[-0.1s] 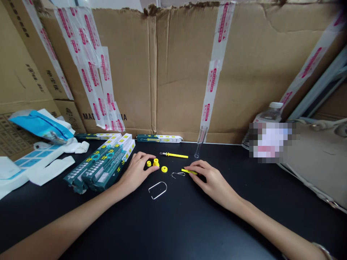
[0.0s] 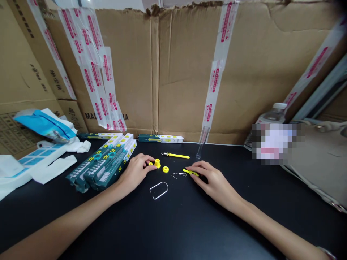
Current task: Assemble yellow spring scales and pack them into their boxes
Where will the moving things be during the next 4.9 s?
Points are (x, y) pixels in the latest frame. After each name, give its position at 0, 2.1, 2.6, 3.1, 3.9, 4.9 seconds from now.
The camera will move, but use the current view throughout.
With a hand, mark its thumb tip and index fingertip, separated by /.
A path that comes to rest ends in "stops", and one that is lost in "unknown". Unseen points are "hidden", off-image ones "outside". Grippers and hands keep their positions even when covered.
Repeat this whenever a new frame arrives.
yellow rod with metal spring: (176, 155) (176, 155) (176, 155) (176, 155) (176, 155) (184, 157)
left hand: (155, 166)/(156, 162) (169, 194)/(167, 198) (161, 213)/(146, 219) (179, 235)/(156, 228) (153, 164)/(158, 177) (162, 167)/(166, 178)

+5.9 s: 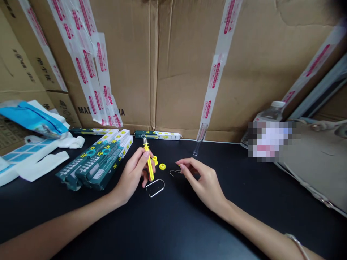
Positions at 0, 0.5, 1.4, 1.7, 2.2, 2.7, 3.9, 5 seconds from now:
yellow rod with metal spring: (149, 160) (153, 163) (152, 159) (154, 159) (145, 156) (152, 156) (154, 162) (157, 164)
yellow ring cap: (163, 167) (163, 167) (163, 167) (163, 167) (163, 167) (163, 167) (170, 175) (170, 178)
left hand: (151, 152)/(152, 158) (158, 159)/(156, 162) (157, 158)/(157, 153) (158, 161)/(160, 157) (150, 153)/(152, 152) (156, 156)/(154, 156) (162, 165)/(159, 164) (167, 169)/(166, 171)
right hand: (182, 166)/(177, 165) (184, 167)/(178, 164) (185, 169)/(181, 169) (184, 170)/(180, 170) (185, 169)/(181, 169) (163, 171)/(163, 158) (165, 180)/(164, 169) (171, 173)/(171, 179)

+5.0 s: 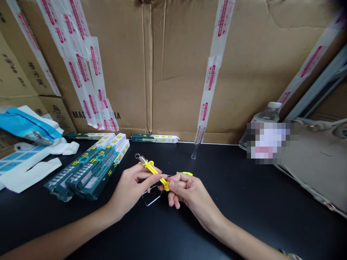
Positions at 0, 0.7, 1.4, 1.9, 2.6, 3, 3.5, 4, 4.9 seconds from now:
yellow rod with metal spring: (153, 170) (152, 170) (147, 166) (149, 170) (149, 170) (150, 170) (152, 173) (155, 175) (157, 178)
yellow ring cap: (167, 186) (158, 175) (152, 172) (152, 175) (151, 173) (151, 174) (153, 177) (155, 180) (156, 180)
small metal hook: (173, 177) (173, 177) (172, 175) (164, 182) (164, 186) (162, 186) (163, 192) (162, 193) (162, 195)
left hand: (164, 176)/(163, 177) (159, 171)/(159, 170) (164, 181)/(156, 167) (164, 176)/(158, 170) (162, 173)/(157, 172) (163, 176)/(157, 173) (166, 180)/(158, 176) (167, 181)/(161, 178) (168, 183)/(158, 185)
right hand: (167, 181)/(168, 186) (180, 170)/(176, 170) (177, 176)/(175, 178) (170, 186)/(166, 186) (169, 189)/(165, 188) (173, 192)/(161, 189) (170, 193)/(170, 197) (165, 196)/(167, 201) (167, 199)/(171, 206)

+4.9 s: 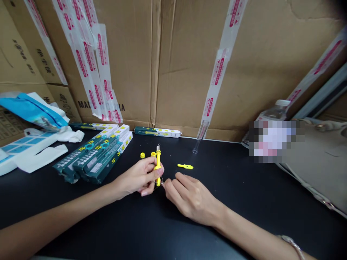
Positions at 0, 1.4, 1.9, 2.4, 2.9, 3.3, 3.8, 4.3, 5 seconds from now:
yellow rod with metal spring: (158, 166) (157, 167) (158, 169) (159, 170) (157, 167) (153, 158) (152, 158) (148, 163) (145, 162)
yellow ring cap: (158, 168) (157, 170) (158, 172) (159, 173) (157, 170) (154, 162) (153, 161) (149, 161) (140, 184)
left hand: (169, 171)/(159, 173) (167, 173)/(160, 174) (170, 175)/(161, 177) (171, 175)/(162, 180) (168, 169)/(162, 173) (164, 161)/(160, 161) (162, 161)/(159, 159) (152, 150)/(157, 160) (156, 153)/(158, 153)
right hand: (167, 186)/(170, 193) (167, 186)/(169, 190) (165, 188)/(168, 192) (166, 189)/(167, 193) (166, 186)/(164, 185) (163, 192)/(160, 174) (157, 191)/(158, 195) (168, 172)/(165, 182) (171, 168)/(173, 182)

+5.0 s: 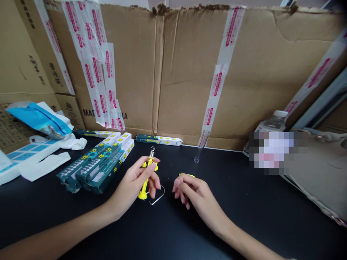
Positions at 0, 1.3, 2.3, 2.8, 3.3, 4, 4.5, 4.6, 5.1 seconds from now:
yellow rod with metal spring: (147, 172) (156, 210) (151, 186) (138, 163) (138, 170) (143, 176) (135, 167) (136, 167) (144, 170)
flat yellow plastic stem: (188, 176) (188, 176) (188, 176) (188, 176) (188, 176) (188, 176) (183, 176) (183, 176) (179, 177)
yellow ring cap: (143, 195) hidden hidden (133, 183) (134, 193) (136, 195) (128, 185) (129, 186) hidden
small metal hook: hidden hidden hidden hidden (137, 202) (125, 203) (122, 194) (122, 195) hidden
left hand: (159, 163)/(160, 162) (174, 210)/(184, 199) (174, 189)/(167, 192) (143, 149)/(149, 160) (145, 148)/(150, 152) (157, 159)/(153, 160) (146, 148)/(150, 153) (147, 148)/(151, 157) (157, 160)/(158, 161)
right hand: (174, 178)/(175, 193) (181, 193)/(180, 206) (171, 189)/(174, 208) (180, 178)/(178, 176) (189, 168)/(186, 157) (180, 173)/(175, 174) (185, 176)/(175, 174) (184, 176)/(176, 174) (180, 177)/(178, 176)

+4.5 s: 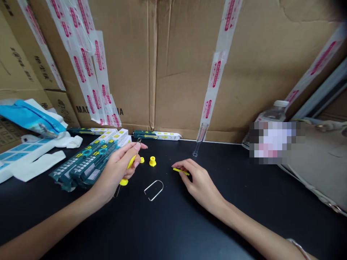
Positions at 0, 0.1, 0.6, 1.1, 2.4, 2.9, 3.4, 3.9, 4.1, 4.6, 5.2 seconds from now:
yellow rod with metal spring: (131, 163) (132, 164) (139, 166) (152, 175) (145, 182) (144, 180) (145, 182) stops
flat yellow plastic stem: (181, 171) (181, 171) (177, 172) (177, 172) (174, 176) (174, 175) (170, 177) (170, 182) (168, 181) (167, 183) (167, 178)
left hand: (142, 144)/(146, 148) (142, 144)/(147, 152) (152, 156)/(154, 156) (161, 177)/(163, 176) (163, 178)/(162, 177) (160, 176)/(161, 176) (159, 178)/(159, 177) (159, 180)/(158, 180) (158, 180)/(158, 180) (158, 180)/(157, 180) (158, 179)/(159, 176)
right hand: (183, 171)/(173, 169) (182, 171)/(174, 169) (178, 171)/(176, 171) (174, 172)/(177, 170) (172, 174)/(173, 176) (173, 172)/(172, 175) (170, 175)/(170, 178) (168, 179)/(174, 186) (167, 180)/(168, 182) (165, 181)/(163, 180) (167, 177)/(165, 173)

